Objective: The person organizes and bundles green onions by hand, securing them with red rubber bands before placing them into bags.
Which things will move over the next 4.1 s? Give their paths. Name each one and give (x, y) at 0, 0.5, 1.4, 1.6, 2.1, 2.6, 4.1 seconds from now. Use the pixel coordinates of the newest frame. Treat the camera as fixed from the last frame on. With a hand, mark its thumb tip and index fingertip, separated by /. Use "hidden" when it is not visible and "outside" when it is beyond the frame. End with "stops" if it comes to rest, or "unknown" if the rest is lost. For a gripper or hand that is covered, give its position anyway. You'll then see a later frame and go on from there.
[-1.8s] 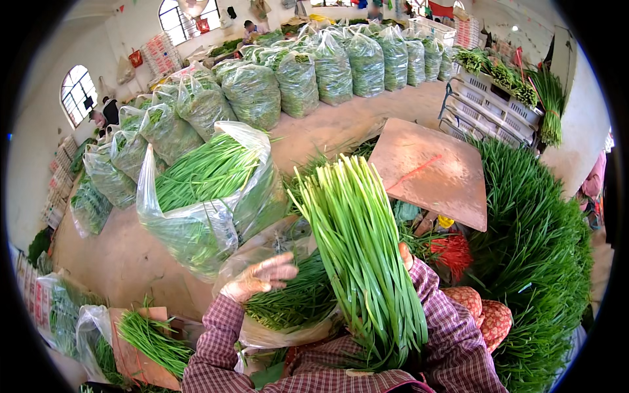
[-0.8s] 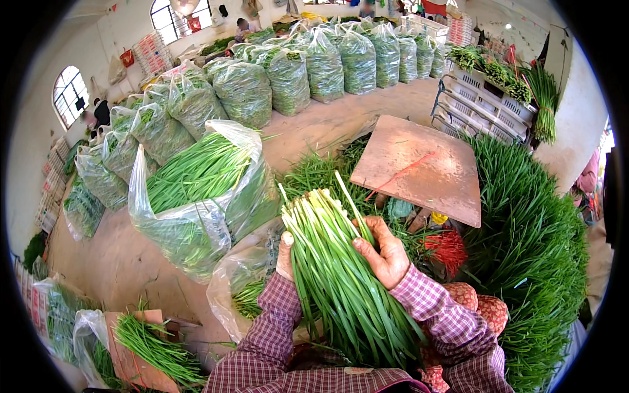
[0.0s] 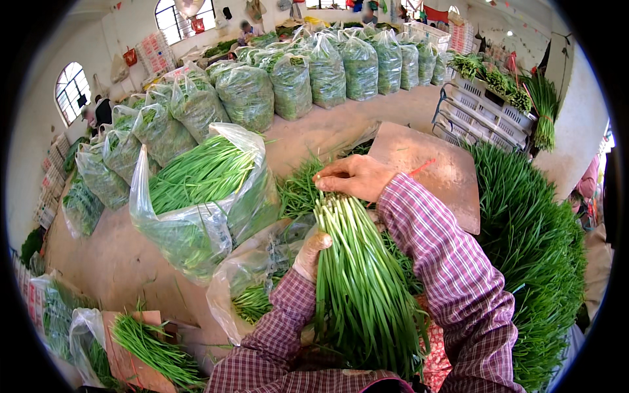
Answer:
large bunch of trimmed green onions: (359, 275) (361, 279) (357, 282) (360, 280) (359, 281) (360, 283) (336, 197)
left hand: (331, 234)/(348, 214) (329, 235)/(356, 193) (317, 241)/(335, 216) (327, 241)/(349, 199) (333, 238)/(349, 198) (339, 235)/(347, 210) (414, 196)/(414, 174)
right hand: (320, 187)/(322, 180) (483, 17)/(470, 13) (348, 200)/(344, 187) (366, 212)/(368, 204) (372, 227)/(376, 219) (349, 220)/(355, 214) (382, 230)/(380, 203)

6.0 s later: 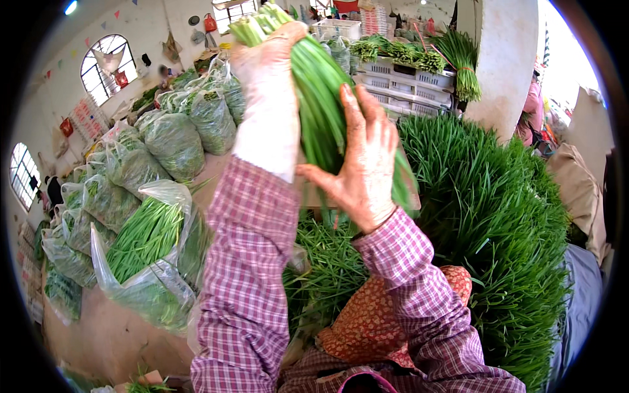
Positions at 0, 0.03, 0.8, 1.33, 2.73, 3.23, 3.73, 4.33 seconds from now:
large bunch of trimmed green onions: (322, 103) (335, 102) (367, 192) (366, 189) (368, 183) (378, 169) (375, 170) (364, 176)
left hand: (305, 27)/(282, 21) (314, 28)/(293, 22) (319, 168)/(321, 169) (316, 194)/(285, 175) (344, 198)/(343, 156) (344, 189)/(344, 150) (340, 198)/(351, 156) (330, 204)/(336, 165)
right hand: (307, 167)/(352, 88) (322, 160)/(358, 87) (373, 202)/(357, 172) (366, 193)/(351, 172) (377, 147)/(372, 152) (361, 188)/(362, 187) (364, 178)/(364, 177) (385, 252)/(382, 246)

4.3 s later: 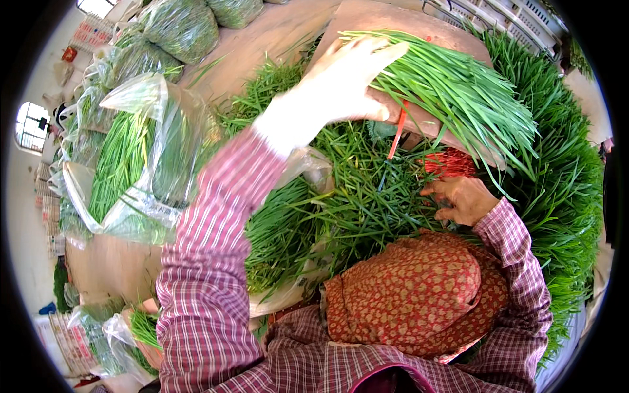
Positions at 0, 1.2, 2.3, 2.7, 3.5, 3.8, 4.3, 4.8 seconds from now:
open, partly empty clear plastic bag of green onions: (285, 231) (250, 236) (255, 233) (258, 232) (267, 228) (263, 233) (267, 232) (263, 227)
left hand: (377, 115)/(399, 54) (221, 252)/(215, 243) (216, 260)/(198, 237) (219, 261)/(204, 240) (234, 274)/(228, 254) (238, 279)/(228, 261) (239, 278)/(225, 257) (212, 263)/(209, 246)
right hand: (436, 210)/(434, 199) (295, 294)/(287, 280) (290, 293)/(288, 293) (295, 297)/(294, 299) (303, 291)/(304, 291) (307, 290)/(306, 288) stops

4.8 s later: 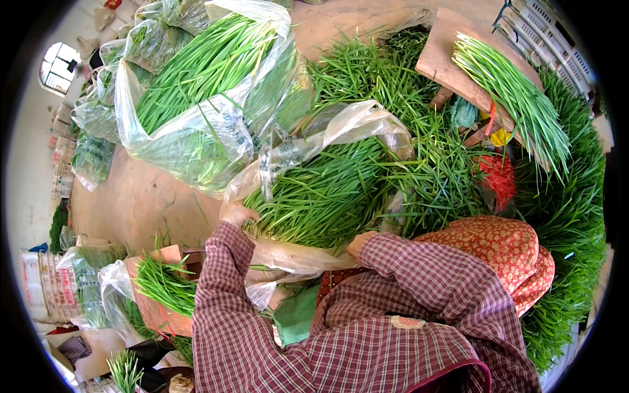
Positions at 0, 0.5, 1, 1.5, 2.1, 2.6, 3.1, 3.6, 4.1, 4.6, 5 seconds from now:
smaller bunch of green onions: hidden hidden (338, 182) (340, 189) (347, 178) (343, 182) (340, 182) (347, 182) (343, 182) (349, 169) (444, 127)
left hand: (257, 218)/(255, 200) (259, 214)/(256, 199) (341, 232)/(311, 207) (306, 236)/(309, 237) (340, 217)/(340, 211) (343, 223)/(340, 214) (326, 225)/(330, 222) (336, 222)/(339, 219) (340, 219)/(345, 217) (307, 225)/(311, 226) (292, 226)/(294, 228)
right hand: (361, 259)/(359, 255) (316, 247)/(318, 234) (316, 215)/(319, 214) (342, 200)/(333, 208) (330, 207)/(349, 199) (339, 215)/(359, 205) (342, 211)/(361, 204) (344, 212)/(363, 205) (343, 215)/(359, 205) (358, 206)/(372, 192) (497, 165)/(482, 137)

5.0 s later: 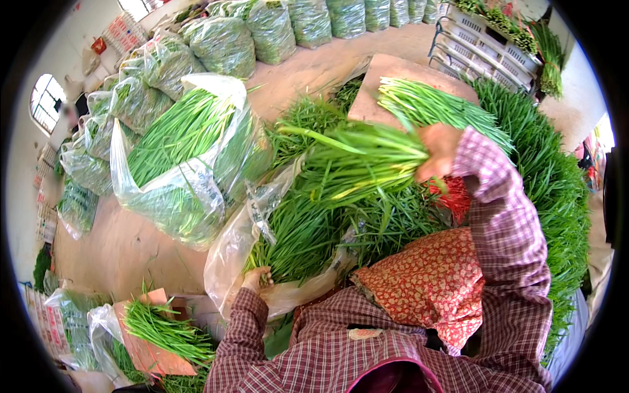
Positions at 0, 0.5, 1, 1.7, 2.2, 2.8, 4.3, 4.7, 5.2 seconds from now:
smaller bunch of green onions: (366, 162) (385, 157) (363, 204) (343, 190) (334, 181) (310, 186) (309, 189) stops
left hand: (265, 269)/(267, 271) (237, 275)/(240, 258) (347, 191)/(366, 154) (320, 243)/(327, 225) (315, 235)/(320, 207) (287, 235)/(290, 214) (287, 246)/(291, 213) (279, 248)/(284, 221) (280, 247)/(285, 213)
right hand: (415, 181)/(401, 162) (447, 167)/(436, 146) (433, 198)/(404, 178) (406, 142)/(392, 84) (351, 186)/(365, 136) (408, 155)/(409, 159) (397, 159)/(402, 159) (387, 168)/(393, 161) (383, 175)/(383, 184)

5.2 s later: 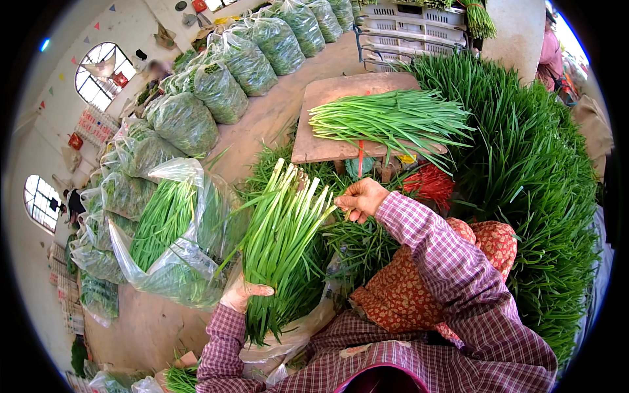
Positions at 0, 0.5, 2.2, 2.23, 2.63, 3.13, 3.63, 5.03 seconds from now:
smaller bunch of green onions: (277, 239) (273, 245) (267, 234) (269, 232) (264, 233) (273, 234) (270, 241) (273, 241)
left hand: (269, 293)/(267, 263) (267, 295)/(265, 265) (253, 265)/(243, 243) (253, 266)/(243, 244) (264, 272)/(256, 253) (270, 280)/(260, 256) (268, 290)/(240, 262) (258, 259)/(257, 234)
right hand: (335, 203)/(341, 209) (366, 179)/(368, 183) (359, 187)/(361, 186) (365, 184)/(368, 183) (309, 209)/(321, 197) (327, 191)/(326, 189) (329, 184)/(337, 168) (330, 153)/(333, 132)

